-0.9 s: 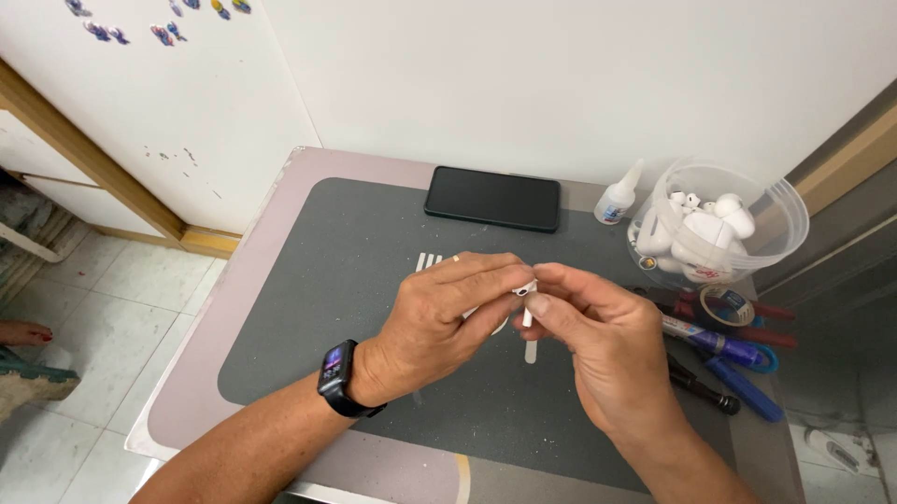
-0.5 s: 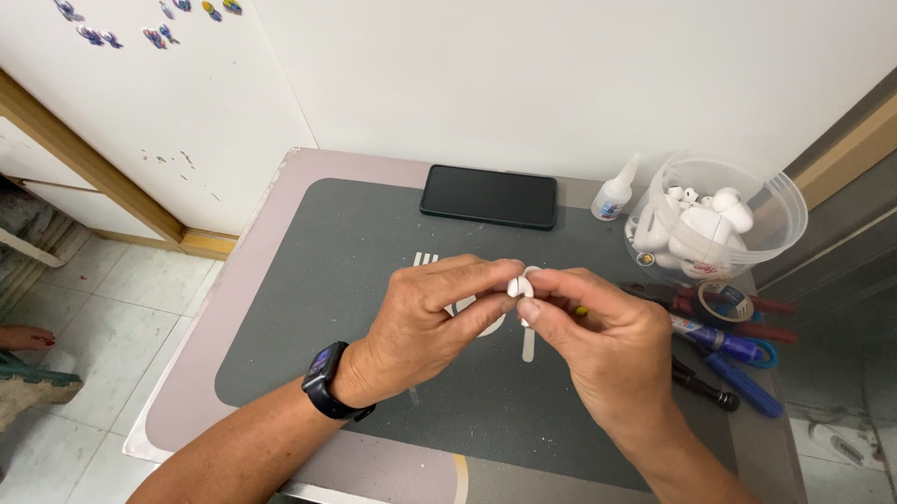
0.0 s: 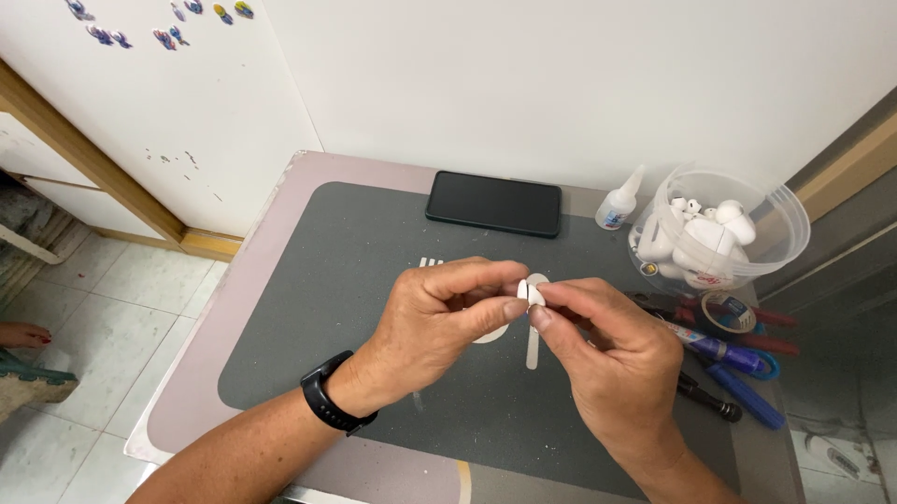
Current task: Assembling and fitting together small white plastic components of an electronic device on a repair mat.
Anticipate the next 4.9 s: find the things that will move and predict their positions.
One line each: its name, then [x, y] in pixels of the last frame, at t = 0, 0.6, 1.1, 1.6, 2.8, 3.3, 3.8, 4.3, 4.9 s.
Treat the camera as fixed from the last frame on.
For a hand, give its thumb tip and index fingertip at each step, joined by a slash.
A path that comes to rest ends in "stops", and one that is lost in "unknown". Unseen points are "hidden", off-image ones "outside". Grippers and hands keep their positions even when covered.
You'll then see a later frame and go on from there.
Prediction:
left hand: [519, 309]/[532, 279] [520, 312]/[534, 278] [529, 314]/[552, 279] [521, 296]/[531, 279] [516, 313]/[538, 296] [511, 291]/[532, 296] [513, 300]/[530, 283] [520, 286]/[542, 280] [516, 278]/[535, 273]
right hand: [537, 312]/[539, 292] [536, 311]/[537, 295] [542, 303]/[539, 294] [528, 305]/[516, 294] [534, 320]/[523, 309] [532, 313]/[519, 304] [538, 314]/[516, 313] [540, 304]/[527, 298] [534, 298]/[521, 298]

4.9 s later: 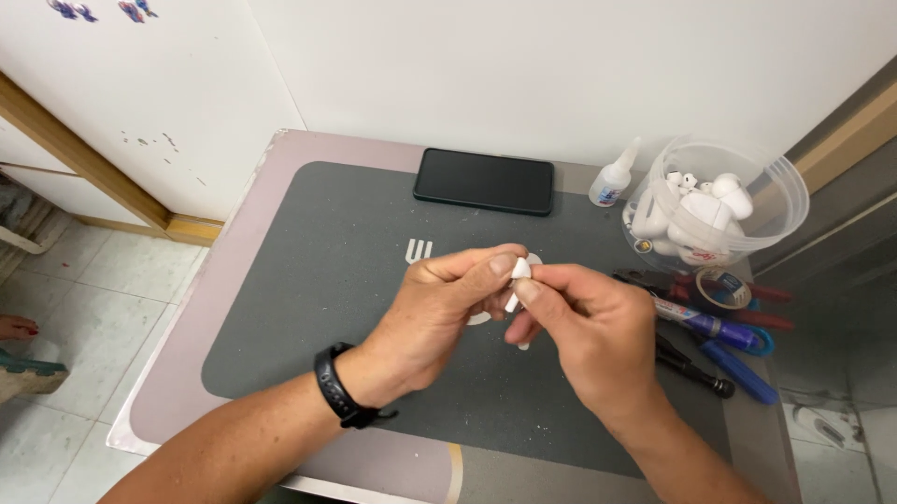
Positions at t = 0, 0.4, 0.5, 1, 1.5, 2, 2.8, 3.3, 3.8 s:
white earbud: [520, 276] [524, 277] [517, 270] [727, 165] hidden hidden hidden hidden hidden
white earbud piece with blue patch: hidden hidden hidden [512, 285] [508, 284] [717, 148] [683, 186] [683, 186] hidden
clear plastic tub of earbud parts: [713, 204] [713, 204] [713, 204] [713, 204] [757, 218] [744, 215] [747, 220] [754, 217] [738, 216]
blue marker pen: [698, 322] [698, 322] [698, 322] [698, 322] [698, 322] [698, 322] [678, 334] [674, 309] [672, 364]
black tweezers: hidden hidden hidden [634, 326] [634, 326] [634, 326] [620, 339] [620, 314] [620, 372]
left hand: [505, 261]/[526, 256] [513, 274]/[532, 256] [519, 275]/[529, 269] [495, 281]/[509, 246] [511, 294]/[530, 285] [706, 153]/[702, 145] [585, 311]/[604, 308] [586, 306]/[605, 275] [589, 370]/[608, 335]
right hand: [524, 283]/[511, 282] [534, 277]/[515, 289] [537, 279]/[519, 274] [731, 178]/[736, 157] [830, 183]/[862, 161] [781, 185]/[792, 172] [797, 186]/[772, 186] [784, 188]/[765, 200] [773, 188]/[780, 176]

